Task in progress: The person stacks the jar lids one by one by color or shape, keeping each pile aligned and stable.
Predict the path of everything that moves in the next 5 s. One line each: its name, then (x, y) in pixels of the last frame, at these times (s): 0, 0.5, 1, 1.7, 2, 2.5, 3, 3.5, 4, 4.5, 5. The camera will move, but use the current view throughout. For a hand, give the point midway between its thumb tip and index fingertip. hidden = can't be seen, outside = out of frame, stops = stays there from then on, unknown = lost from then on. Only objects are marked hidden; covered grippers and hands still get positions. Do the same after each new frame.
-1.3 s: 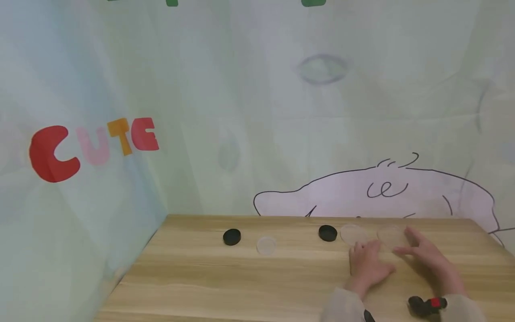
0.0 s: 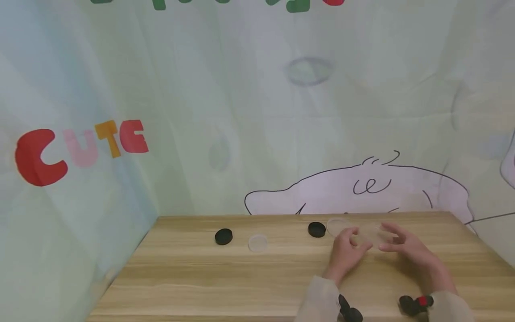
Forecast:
large clear lid: (370, 235) (341, 237) (322, 244) (321, 251) stops
medium clear lid: (338, 226) (338, 226) (338, 226) (338, 226) (338, 226) (338, 226) (338, 226) (338, 227) (335, 220) (326, 237) (319, 251)
left hand: (354, 234) (324, 235) (305, 240) (304, 248) (304, 250) (305, 244) (314, 221) (321, 224) (319, 216) (308, 231) (306, 248)
right hand: (367, 231) (336, 231) (315, 240) (315, 247) (316, 248) (331, 231) (341, 223) (331, 225) (328, 218) (315, 232) (312, 248)

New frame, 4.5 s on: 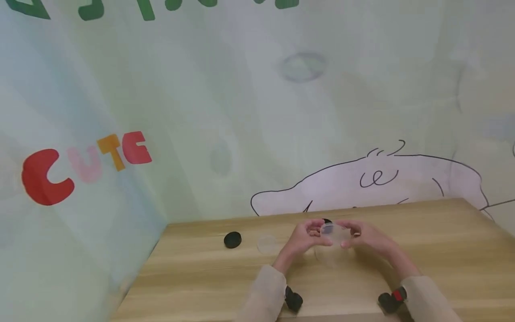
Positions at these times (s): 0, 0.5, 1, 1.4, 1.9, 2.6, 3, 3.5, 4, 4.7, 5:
medium clear lid: (335, 234) (329, 250) stops
left hand: (316, 229) (316, 246) (318, 248) (317, 249) (318, 249) (316, 249) (316, 248) (315, 249) (296, 227) (257, 234) (257, 240)
right hand: (324, 230) (321, 246) (323, 247) (323, 247) (323, 248) (322, 247) (322, 246) (323, 246) (309, 229) (259, 242) (260, 242)

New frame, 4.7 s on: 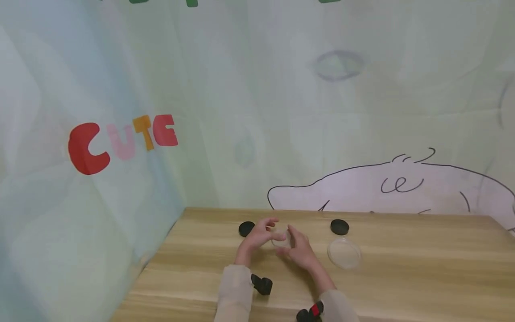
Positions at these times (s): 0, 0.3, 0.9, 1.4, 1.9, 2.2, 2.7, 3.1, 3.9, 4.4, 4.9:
small clear lid: (280, 237) (281, 237) (280, 238) (281, 239) (288, 234) (303, 232) (340, 242) (345, 246) stops
left hand: (272, 227) (271, 232) (270, 238) (271, 238) (279, 231) (293, 230) (328, 239) (335, 244) (335, 246) (333, 242) (260, 218)
right hand: (273, 235) (274, 234) (272, 237) (271, 238) (281, 234) (296, 231) (332, 239) (338, 244) (338, 247) (340, 243) (304, 218)

